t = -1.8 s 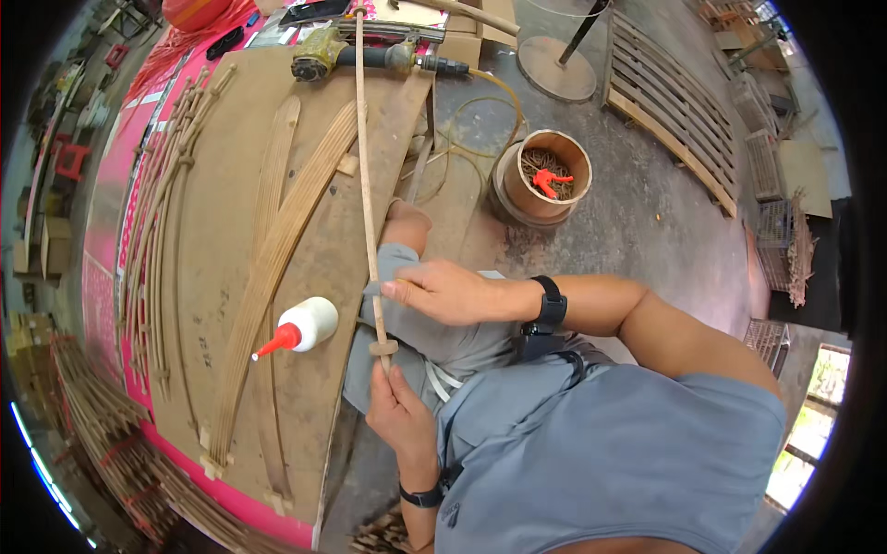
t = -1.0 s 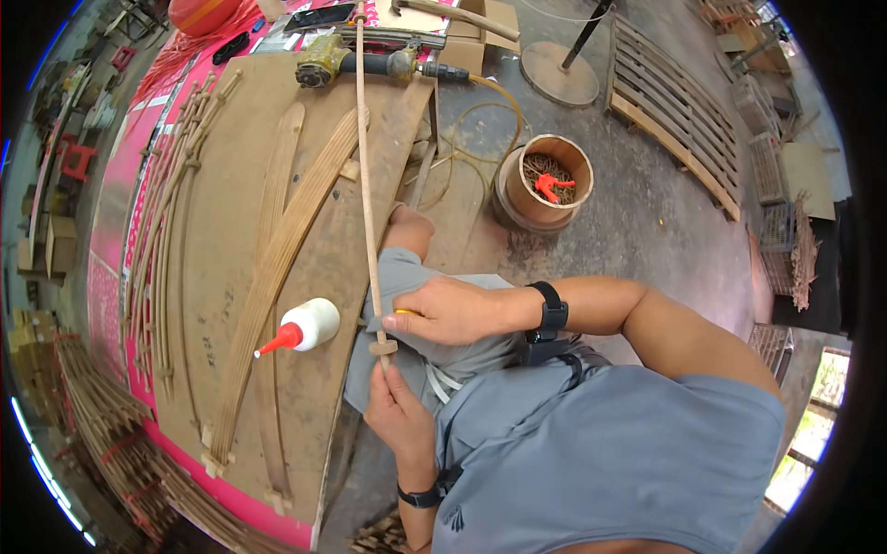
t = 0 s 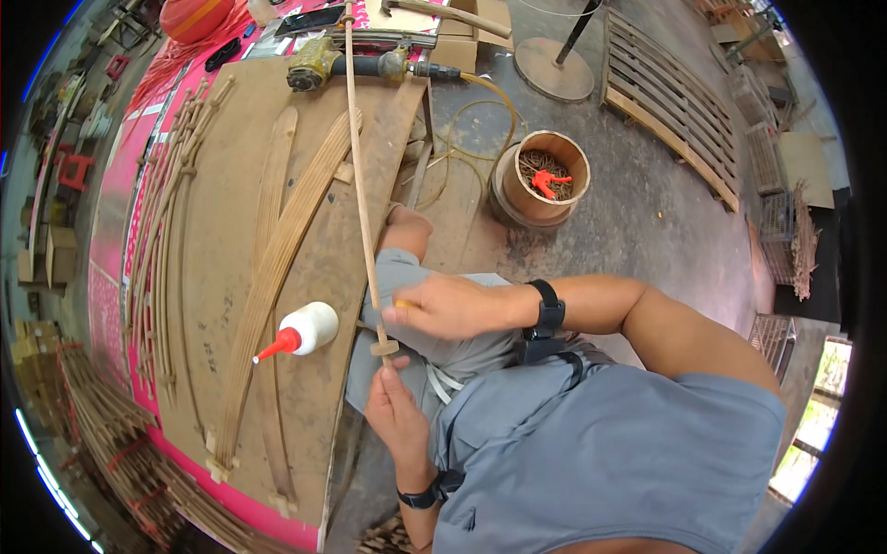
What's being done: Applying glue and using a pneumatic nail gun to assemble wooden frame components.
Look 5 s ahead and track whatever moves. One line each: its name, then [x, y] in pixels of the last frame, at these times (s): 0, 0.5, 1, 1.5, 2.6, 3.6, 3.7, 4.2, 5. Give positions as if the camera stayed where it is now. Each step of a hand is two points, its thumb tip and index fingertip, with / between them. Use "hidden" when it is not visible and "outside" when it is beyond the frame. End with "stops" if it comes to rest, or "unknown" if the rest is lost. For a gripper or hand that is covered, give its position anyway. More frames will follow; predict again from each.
light wooden rod with collars: [362, 204] [357, 203] [359, 205] [360, 207] [360, 205] [305, 195] [229, 194] [146, 278] [179, 278]
yellow utility knife: [402, 305] [401, 295] [404, 310] [401, 300] [402, 287] [521, 270] [518, 278] [409, 194] [291, 100]
left hand: [384, 367]/[404, 363] [376, 368]/[408, 367] [377, 369]/[405, 363] [383, 371]/[396, 359] [386, 370]/[376, 354] [372, 413]/[392, 391] [353, 452]/[368, 427] [331, 492]/[325, 475] [296, 468]/[316, 458]
right hand: [386, 311]/[407, 314] [383, 310]/[405, 310] [387, 316]/[410, 313] [385, 321]/[410, 319] [385, 310]/[413, 316] [485, 264]/[463, 251] [483, 271]/[452, 251] [396, 180]/[389, 186] [296, 114]/[283, 97]

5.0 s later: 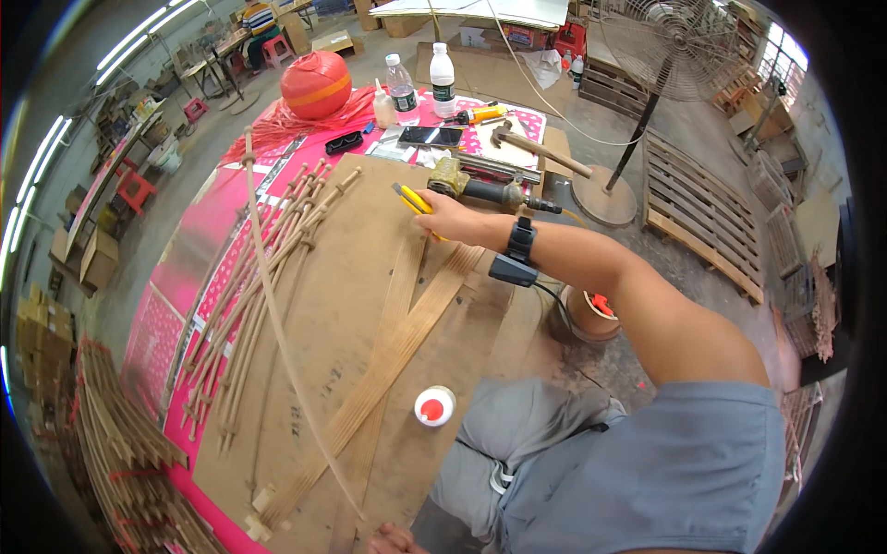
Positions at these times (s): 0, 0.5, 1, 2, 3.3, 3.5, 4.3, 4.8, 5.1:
light wooden rod with collars: [280, 337] [279, 355] [469, 353] [454, 403] [372, 406] [369, 414] stops
yellow utility knife: [419, 206] [365, 179] stops
left hand: [368, 536]/[389, 529] [370, 553]/[396, 551] outside [409, 508]/[401, 502] [373, 420]/[366, 415] stops
right hand: [417, 220]/[404, 200] [396, 220]/[391, 196] [510, 296]/[453, 284] [456, 416]/[432, 418] [444, 415]/[419, 384] stops

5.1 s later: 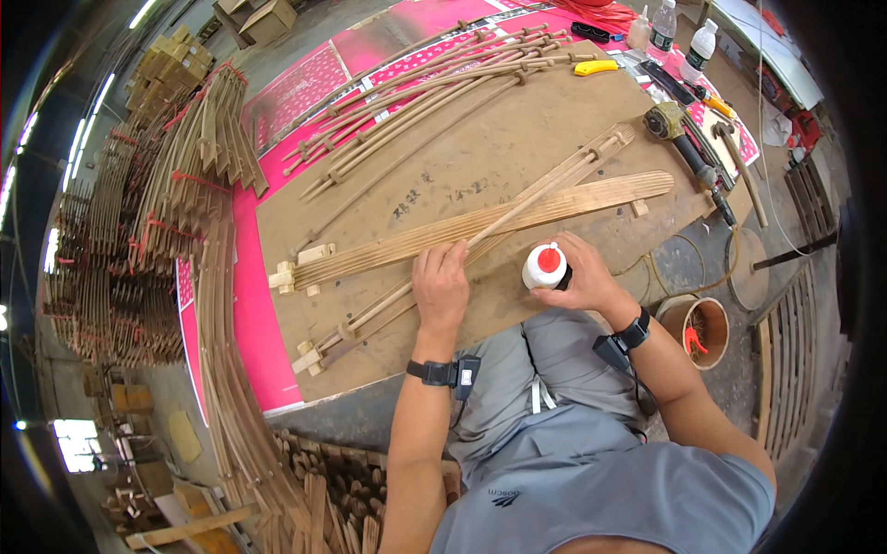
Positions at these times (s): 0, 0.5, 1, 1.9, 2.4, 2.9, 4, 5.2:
light wooden rod with collars: [471, 244] [480, 236] [489, 219] [481, 224] stops
white glue bottle with red nozzle: [546, 267] [552, 265] [534, 271] [565, 249] [661, 172] [658, 170] [647, 165] [640, 155]
left hand: [464, 254]/[463, 244] [465, 253]/[465, 245] [447, 255]/[445, 246] stops
right hand: [535, 292]/[541, 250] [535, 294]/[541, 251] [552, 311]/[569, 273] [575, 242]/[549, 239] [641, 179]/[665, 158] [642, 180]/[662, 156] [627, 164]/[650, 154] [621, 153]/[643, 148]

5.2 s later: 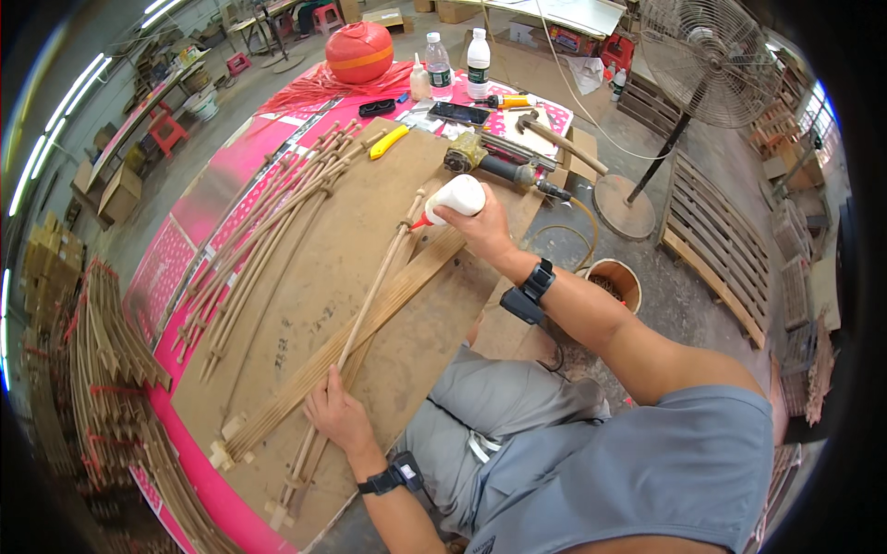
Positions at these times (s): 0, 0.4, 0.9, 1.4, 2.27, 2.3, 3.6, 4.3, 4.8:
light wooden rod with collars: [352, 337] [351, 343] [350, 345] [349, 350] [347, 354] [347, 356] [321, 366] [321, 368] [328, 372]
white glue bottle with red nozzle: [453, 201] [453, 206] [419, 274] [405, 285] [402, 298] [399, 303] [286, 485] [288, 483] [324, 397]
left hand: [336, 383]/[332, 368] [338, 383]/[334, 368] [340, 384]/[336, 366] [341, 383]/[337, 365] [343, 383]/[339, 365] [345, 382]/[340, 363] [338, 367]/[323, 343] [337, 369]/[322, 345] [347, 373]/[329, 352]
right hand: [436, 210]/[456, 191] [439, 212]/[459, 191] [422, 283]/[419, 258] [405, 300]/[409, 262] [414, 303]/[418, 267] [412, 308]/[415, 271] [324, 478]/[301, 439] [324, 479]/[306, 439] [353, 367]/[349, 355]

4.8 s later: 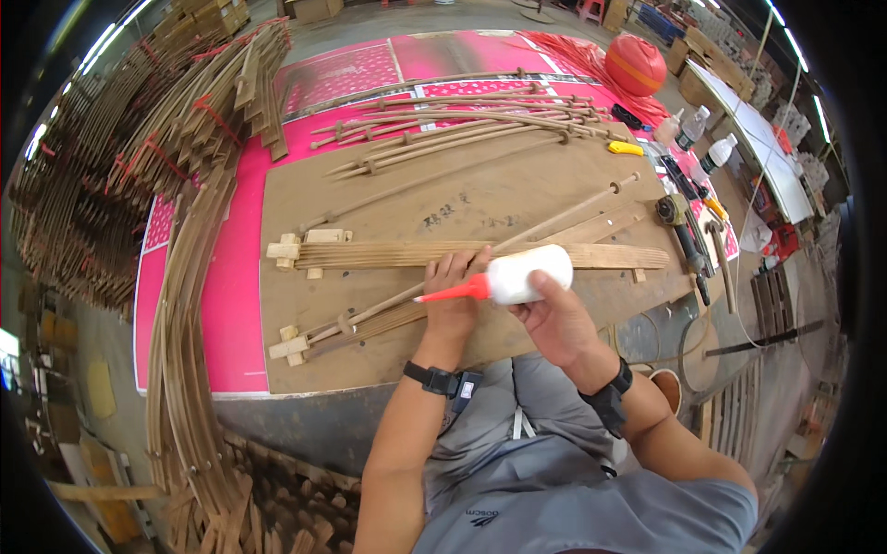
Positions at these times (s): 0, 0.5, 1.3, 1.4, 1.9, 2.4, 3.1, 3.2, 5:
light wooden rod with collars: [468, 263] [493, 267] [500, 253] [499, 255] [498, 261] [495, 269] stops
white glue bottle with red nozzle: [523, 276] [549, 292] [549, 293] stops
pneumatic nail gun: [683, 235] [683, 235] [683, 235] [683, 235] [683, 230] [689, 208] [604, 236] [604, 237] [645, 220]
left hand: [479, 277]/[489, 249] [469, 286]/[485, 265] [449, 280]/[458, 265] [450, 281]/[459, 265] [452, 287]/[468, 269] [464, 289]/[478, 273] [469, 290]/[484, 275] [469, 290]/[483, 274] [478, 285]/[485, 269]
right hand: [533, 276]/[519, 264] [555, 283]/[522, 290] [540, 291]/[502, 306] [549, 299]/[515, 320] [661, 243]/[679, 227] [676, 220]/[684, 217] [588, 259]/[589, 245] [588, 259]/[589, 245] [631, 238]/[634, 225]

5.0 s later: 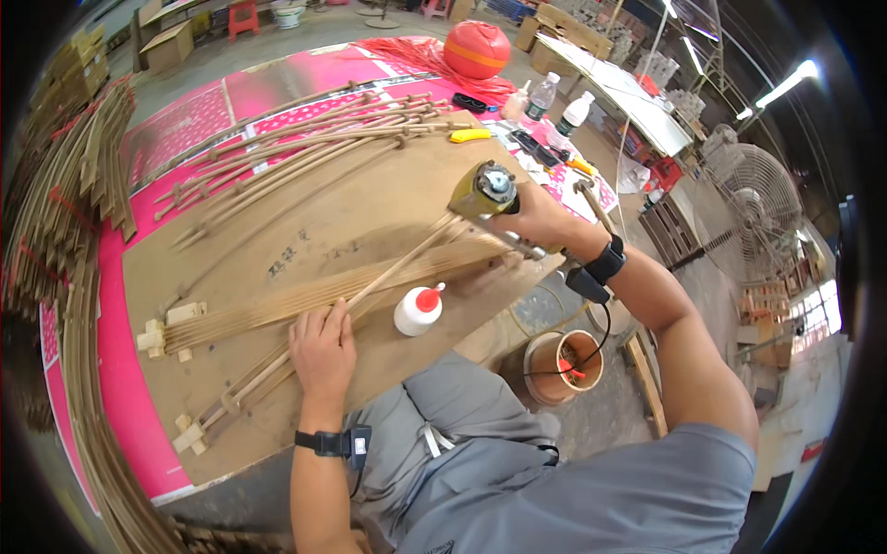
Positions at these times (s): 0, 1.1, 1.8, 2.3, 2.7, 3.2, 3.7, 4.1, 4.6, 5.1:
light wooden rod with collars: [355, 299] [372, 278] stops
pneumatic nail gun: [502, 202] [546, 208] stops
darker wooden rod with collars: [277, 215] [277, 215] [279, 213] [265, 201] [57, 142] [255, 252] [351, 273] [360, 272] [365, 277] [356, 287]
right hand: [490, 225]/[491, 210] [497, 246]/[500, 222] [403, 347]/[410, 310] [396, 346]/[405, 311] [398, 341]/[406, 303] [397, 339]/[407, 301] [399, 342]/[407, 302] [402, 342]/[412, 303] [407, 344]/[416, 304] [415, 342]/[425, 304]

